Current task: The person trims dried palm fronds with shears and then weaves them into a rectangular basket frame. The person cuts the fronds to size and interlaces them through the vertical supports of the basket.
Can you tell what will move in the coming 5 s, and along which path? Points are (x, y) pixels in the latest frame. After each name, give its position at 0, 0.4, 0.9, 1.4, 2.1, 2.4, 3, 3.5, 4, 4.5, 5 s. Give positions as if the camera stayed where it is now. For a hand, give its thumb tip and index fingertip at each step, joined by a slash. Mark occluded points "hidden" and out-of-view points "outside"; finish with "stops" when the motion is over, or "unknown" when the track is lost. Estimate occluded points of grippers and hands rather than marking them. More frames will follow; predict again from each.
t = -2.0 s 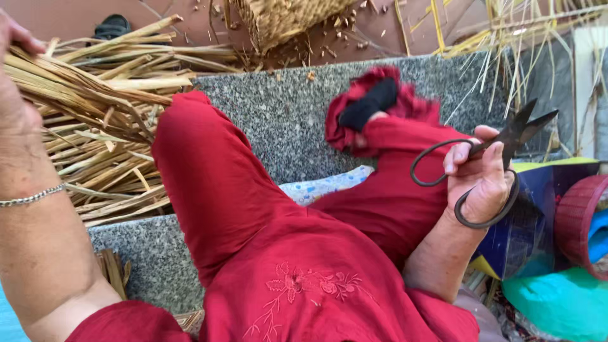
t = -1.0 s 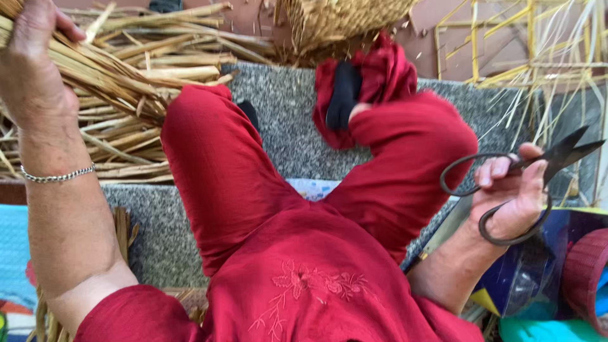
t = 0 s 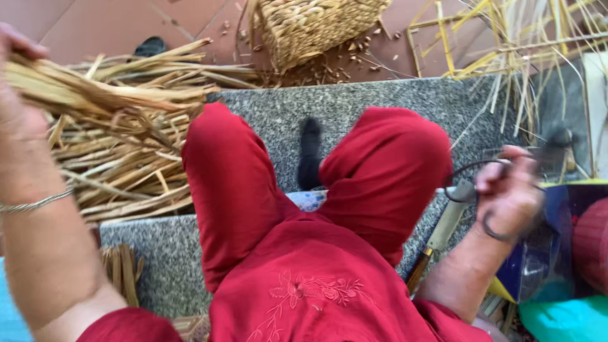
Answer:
black metal shears: (521, 171) (437, 188) (425, 193) hidden hidden hidden hidden hidden hidden hidden hidden
bundle of trimmed dried fronds: (67, 92) (26, 195) outside outside outside (61, 283) stops
partly woven rectangular basket: (318, 27) (318, 27) (318, 27) (318, 27) (318, 27) (318, 27) (318, 27) outside outside outside (224, 12)
right hand: (515, 166)/(502, 159) (428, 183)/(447, 179) (410, 199)/(431, 191) (429, 147)/(441, 141) (316, 102)/(321, 100) (331, 108)/(333, 103) (329, 121)/(333, 114) outside outside (362, 12)/(354, 15) (342, 35)/(344, 35)

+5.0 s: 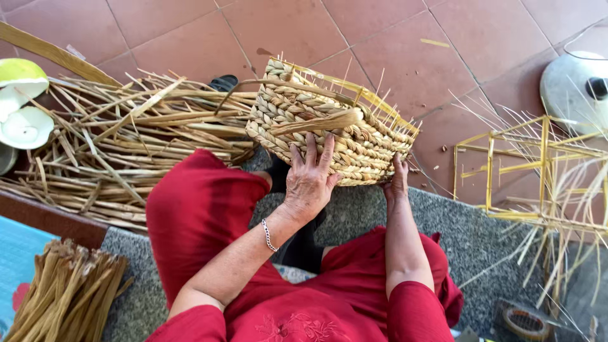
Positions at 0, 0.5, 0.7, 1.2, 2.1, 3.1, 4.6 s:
partly woven rectangular basket: (331, 125) (337, 142) (337, 138) (343, 150) (330, 154) (340, 155) (331, 167)
long dried frond strand: hidden hidden hidden hidden hidden (126, 197) (280, 217)
left hand: (339, 178)/(328, 135) (351, 216)/(359, 179) (341, 211)/(349, 176) (335, 211)/(341, 184) (273, 162)/(258, 162) (122, 209)/(125, 206) (362, 189)/(361, 186)
right hand: (398, 152)/(398, 150) (393, 151)/(387, 148) (386, 164)/(384, 155) (396, 152)/(404, 138) (391, 160)/(405, 162) (422, 169)/(432, 169) (378, 178)/(381, 175)

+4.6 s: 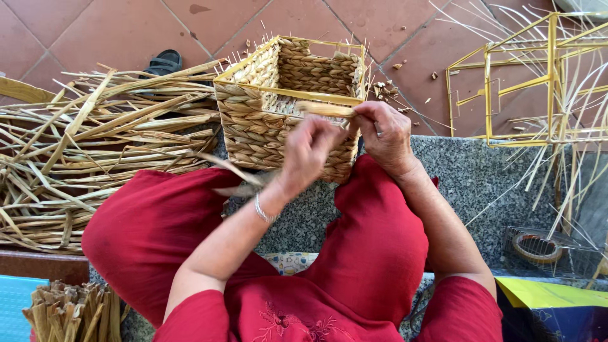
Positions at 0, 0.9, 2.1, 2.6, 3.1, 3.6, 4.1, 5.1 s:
long dried frond strand: (261, 179) (310, 172) (288, 135) (263, 130) (301, 114) (301, 120) (250, 136) (313, 126)
left hand: (339, 130)/(338, 127) (302, 126)/(288, 115) (316, 130)/(317, 107) (336, 120)/(333, 114) (298, 127)/(300, 104) (294, 125)/(281, 122) (312, 126)/(309, 123) (307, 100)/(318, 95)
right hand: (355, 115)/(356, 111) (349, 109)/(359, 108) (349, 117)/(350, 111) (349, 117)/(349, 112) (339, 126)/(340, 120) (343, 109)/(351, 112) (337, 131)/(328, 115) (332, 129)/(331, 116)

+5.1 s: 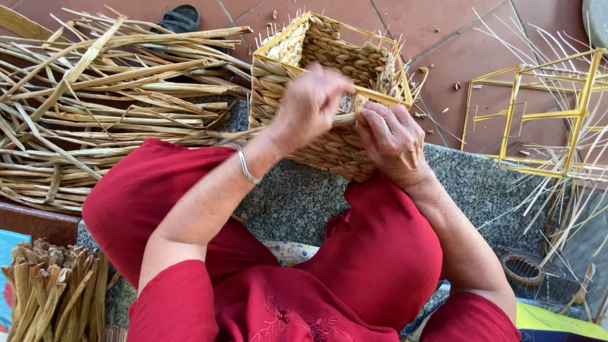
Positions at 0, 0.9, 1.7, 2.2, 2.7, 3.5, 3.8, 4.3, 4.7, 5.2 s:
partly woven rectangular basket: (328, 93) (320, 106) (321, 101) (328, 95) (323, 97) (325, 92) (326, 96) (327, 93) stops
long dried frond strand: (340, 120) (297, 133) (291, 132) (330, 115) (247, 94) (270, 90) (270, 100) (291, 100) (339, 67) (401, 41)
left hand: (339, 92)/(351, 89) (337, 106)/(335, 104) (326, 87)/(318, 92) (317, 111)/(313, 101) (316, 87)/(318, 90) (345, 118)/(341, 89) (375, 117)/(353, 96) (363, 117)/(348, 90) (362, 96)/(351, 101) (356, 96)/(353, 96)
right hand: (360, 126)/(363, 112) (365, 125)/(367, 111) (340, 117)/(332, 76) (344, 103)/(348, 90) (358, 104)/(363, 99) (391, 51)/(384, 43) (339, 77)/(332, 76) (363, 77)/(347, 71) (365, 70)/(363, 68) (455, 50)/(448, 61)

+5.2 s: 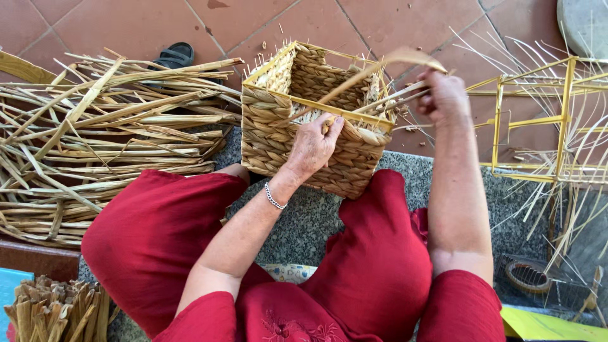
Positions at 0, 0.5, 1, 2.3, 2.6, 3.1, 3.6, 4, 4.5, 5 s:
partly woven rectangular basket: (315, 116) (313, 113) (309, 109) (306, 109) (305, 109) (304, 109) (308, 111) (308, 111) (316, 111) (310, 113)
long dried frond strand: (380, 65) (445, 82) (404, 67) (415, 83) (411, 89) (396, 82) (356, 139) (387, 151) (384, 143) (358, 114)
left hand: (342, 120)/(340, 120) (368, 93)/(365, 89) (380, 91)/(363, 108) (325, 124)/(338, 98) (334, 116)/(333, 103) (332, 116)/(331, 104) (331, 108)/(329, 102) (328, 108)/(327, 102) (334, 124)/(346, 108) (341, 117)/(344, 108)
right hand: (433, 67)/(427, 78) (507, 51)/(485, 64) (408, 103)/(409, 100) (361, 110)/(362, 105) (354, 100)/(357, 95) (334, 121)/(344, 107) (363, 162)/(381, 166) (429, 193)/(448, 207) (396, 147)/(404, 126) (356, 127)/(358, 121)

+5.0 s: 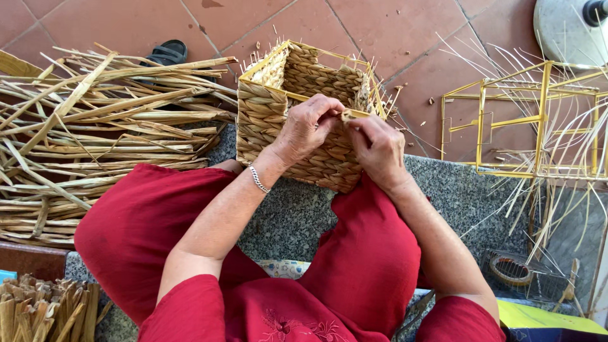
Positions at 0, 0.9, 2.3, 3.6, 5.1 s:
partly woven rectangular basket: (306, 114) (309, 108) (308, 102) (300, 99) (261, 142)
long dried frond strand: (353, 116) (367, 167) (361, 119) hidden (343, 173)
left hand: (336, 119)/(339, 110) (342, 127)/(342, 122) (352, 104)/(350, 105) (208, 93)/(207, 78) (281, 122)/(277, 103)
right hand: (351, 129)/(353, 123) (354, 120)/(358, 115) (354, 130)/(371, 141) (363, 91)/(370, 104) (317, 114)/(306, 98)

